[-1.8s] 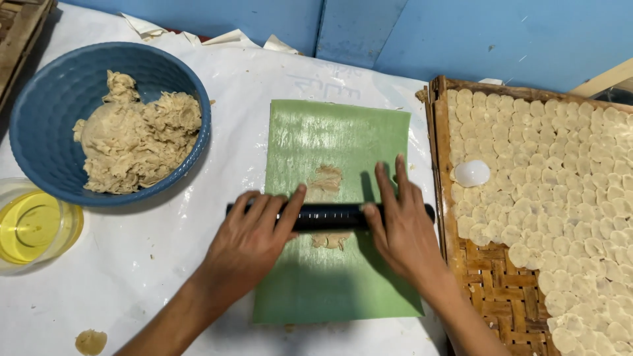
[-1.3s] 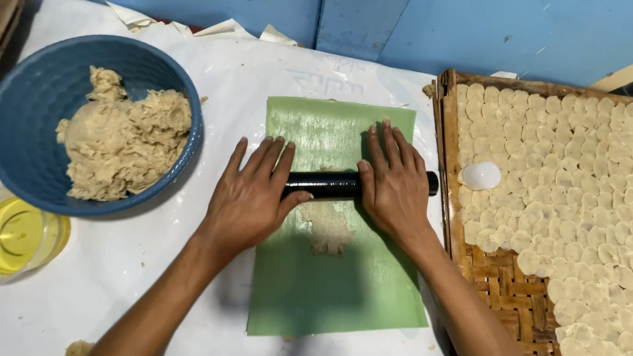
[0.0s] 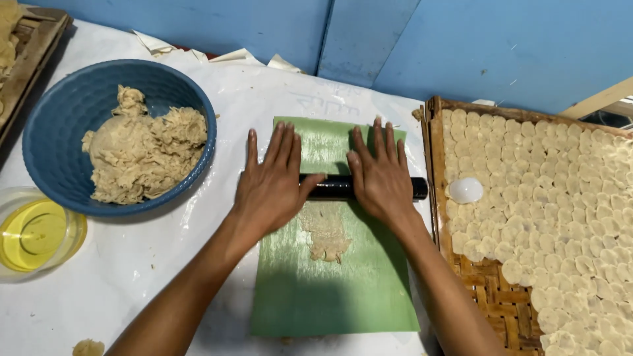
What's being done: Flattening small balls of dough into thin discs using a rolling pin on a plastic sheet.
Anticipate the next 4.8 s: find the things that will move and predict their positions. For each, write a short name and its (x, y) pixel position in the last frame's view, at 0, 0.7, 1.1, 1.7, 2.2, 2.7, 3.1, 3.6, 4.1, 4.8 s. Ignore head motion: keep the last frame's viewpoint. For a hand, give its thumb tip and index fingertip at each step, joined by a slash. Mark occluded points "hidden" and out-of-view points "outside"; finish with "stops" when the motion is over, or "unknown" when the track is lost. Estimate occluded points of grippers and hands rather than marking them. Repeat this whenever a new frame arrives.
black rolling pin: (331, 187) (330, 224) (331, 189) (343, 232) (348, 243) (343, 234) (347, 252) (340, 203) (347, 237) (345, 233)
left hand: (320, 178)/(294, 138) (291, 240)/(292, 202) (299, 210)/(297, 174) (304, 253)/(297, 215) (292, 266)/(306, 228) (315, 240)/(300, 196) (322, 259)/(298, 211) (320, 168)/(299, 131) (326, 245)/(300, 195) (322, 242)/(293, 195)
right hand: (351, 158)/(356, 130) (356, 226)/(358, 191) (345, 161)/(353, 133) (369, 244)/(369, 207) (355, 233)/(357, 204) (351, 217)/(355, 182) (350, 252)/(363, 209) (356, 158)/(369, 128) (355, 234)/(369, 193) (354, 239)/(370, 197)

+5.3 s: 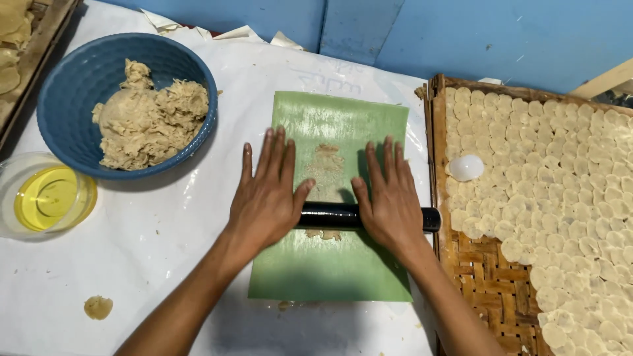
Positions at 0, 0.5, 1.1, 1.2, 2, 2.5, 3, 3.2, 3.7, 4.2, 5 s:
black rolling pin: (338, 216) (337, 263) (335, 277) (334, 279) (320, 280) (311, 279) (323, 275) (324, 276) (326, 276) (320, 276) (332, 184)
left hand: (308, 179)/(287, 140) (305, 300)/(284, 246) (290, 300)/(291, 262) (289, 304)/(290, 269) (283, 311)/(275, 272) (278, 310)/(273, 273) (284, 306)/(277, 270) (285, 305)/(278, 269) (282, 307)/(278, 268) (281, 304)/(278, 262) (305, 157)/(292, 123)
right hand: (355, 178)/(372, 143) (350, 291)/(365, 247) (353, 277)/(359, 244) (349, 261)/(355, 235) (333, 253)/(327, 238) (327, 214)/(324, 208) (312, 252)/(311, 236) (310, 243)/(312, 234) (313, 241)/(312, 232) (333, 194)/(331, 174) (358, 148)/(368, 117)

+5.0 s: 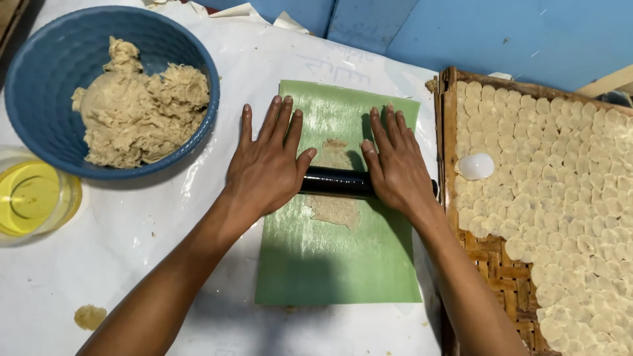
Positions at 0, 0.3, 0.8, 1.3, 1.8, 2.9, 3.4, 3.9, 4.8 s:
black rolling pin: (336, 183) (343, 215) (348, 195) (339, 250) (337, 269) (334, 227) (330, 236) (334, 229) (337, 213)
green plastic sheet: (342, 196) (342, 196) (342, 196) (342, 196) (341, 201) (339, 217) stops
flattened dough piece: (334, 199) (334, 199) (334, 199) (334, 199) (334, 199) (328, 207) (323, 213) (330, 229) (330, 229)
left hand: (310, 154)/(295, 116) (315, 215)/(296, 169) (318, 183)/(297, 140) (299, 273)/(294, 239) (293, 285)/(297, 263) (307, 244)/(307, 209) (297, 254)/(304, 226) (296, 245)/(306, 216) (329, 222)/(311, 175)
right hand: (366, 146)/(375, 111) (365, 202)/(370, 166) (372, 175)/(382, 139) (360, 293)/(375, 245) (359, 311)/(349, 291) (342, 173)/(341, 156) (339, 220)/(337, 211) (363, 225)/(365, 206) (366, 210)/(374, 175)

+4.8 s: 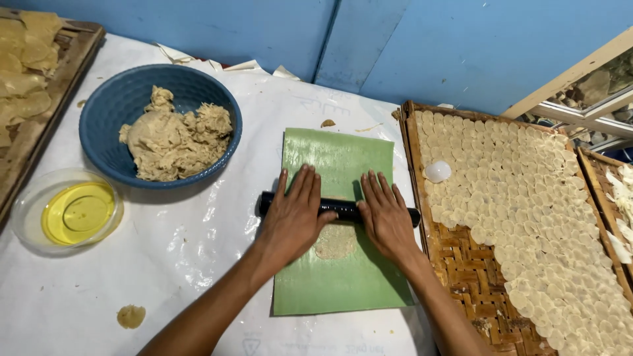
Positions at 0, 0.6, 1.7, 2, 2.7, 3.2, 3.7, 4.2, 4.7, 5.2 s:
black rolling pin: (338, 210) (341, 203) (337, 199) (337, 180) (337, 191) (329, 164) (311, 162) stops
left hand: (333, 215)/(314, 179) (337, 196)/(315, 163) (328, 193)/(304, 157) (325, 141)/(302, 113) (317, 216)/(311, 190) (325, 167)/(302, 134) (291, 178)/(286, 160) (288, 176)/(279, 156) (293, 176)/(279, 153) (286, 170)/(280, 158)
right hand: (361, 205)/(364, 178) (363, 188)/(367, 163) (349, 191)/(353, 160) (355, 139)/(359, 119) (364, 169)/(362, 151) (354, 152)/(359, 126) (283, 127)/(283, 105) (207, 122)/(200, 96) (211, 125)/(189, 97) (163, 88)/(150, 79)

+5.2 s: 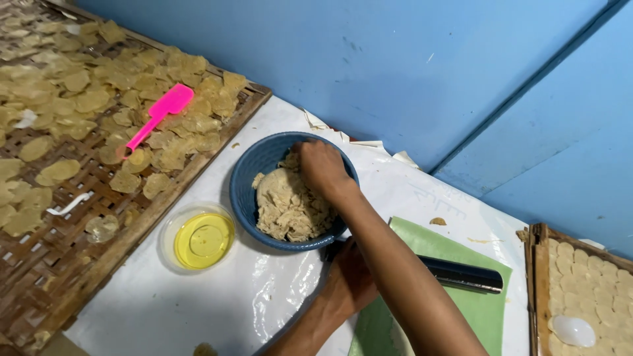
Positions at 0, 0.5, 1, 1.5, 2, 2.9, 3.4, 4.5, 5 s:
black rolling pin: (414, 268) (412, 262) (420, 246) (420, 225) (424, 229) (406, 282) (408, 308) (407, 296) (411, 299)
small dough lump: (295, 156) (306, 159) (448, 248) (423, 282) (414, 284) (423, 313) stops
left hand: (390, 266)/(387, 251) (391, 267)/(384, 251) (397, 269)/(386, 238) (401, 256)/(376, 228) (404, 261)/(380, 231) (384, 305)/(373, 263) (387, 323)/(392, 279) (396, 305)/(387, 258) (382, 309)/(392, 273)
right hand: (304, 158)/(298, 149) (317, 158)/(317, 148) (454, 249)/(446, 234) (435, 304)/(415, 283) (407, 295)/(406, 268) (460, 349)/(448, 321) (427, 303)/(427, 270) (425, 294)/(434, 258) (447, 290)/(457, 257)

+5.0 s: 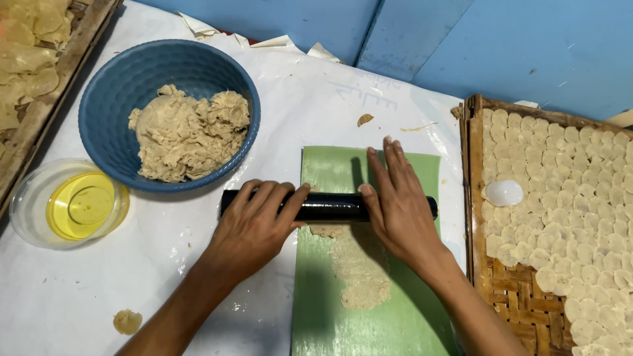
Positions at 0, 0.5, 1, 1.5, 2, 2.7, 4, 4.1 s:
black rolling pin: (328, 207) (332, 242) (332, 247) (327, 221) (328, 207) (328, 226) (324, 215) (324, 216)
small dough lump: (324, 226) (324, 226) (317, 217) (327, 204) stops
left hand: (301, 224)/(303, 186) (305, 259)/(307, 226) (303, 265)/(307, 231) (298, 239)/(299, 203) (312, 215)/(301, 170) (300, 258)/(296, 218) (312, 245)/(295, 199) (311, 245)/(295, 200)
right hand: (364, 187)/(373, 150) (347, 211)/(339, 181) (335, 219)/(324, 209) (363, 202)/(349, 185) (352, 183)/(353, 152) (355, 248)/(363, 205) (333, 194)/(324, 174) (331, 195)/(322, 177)

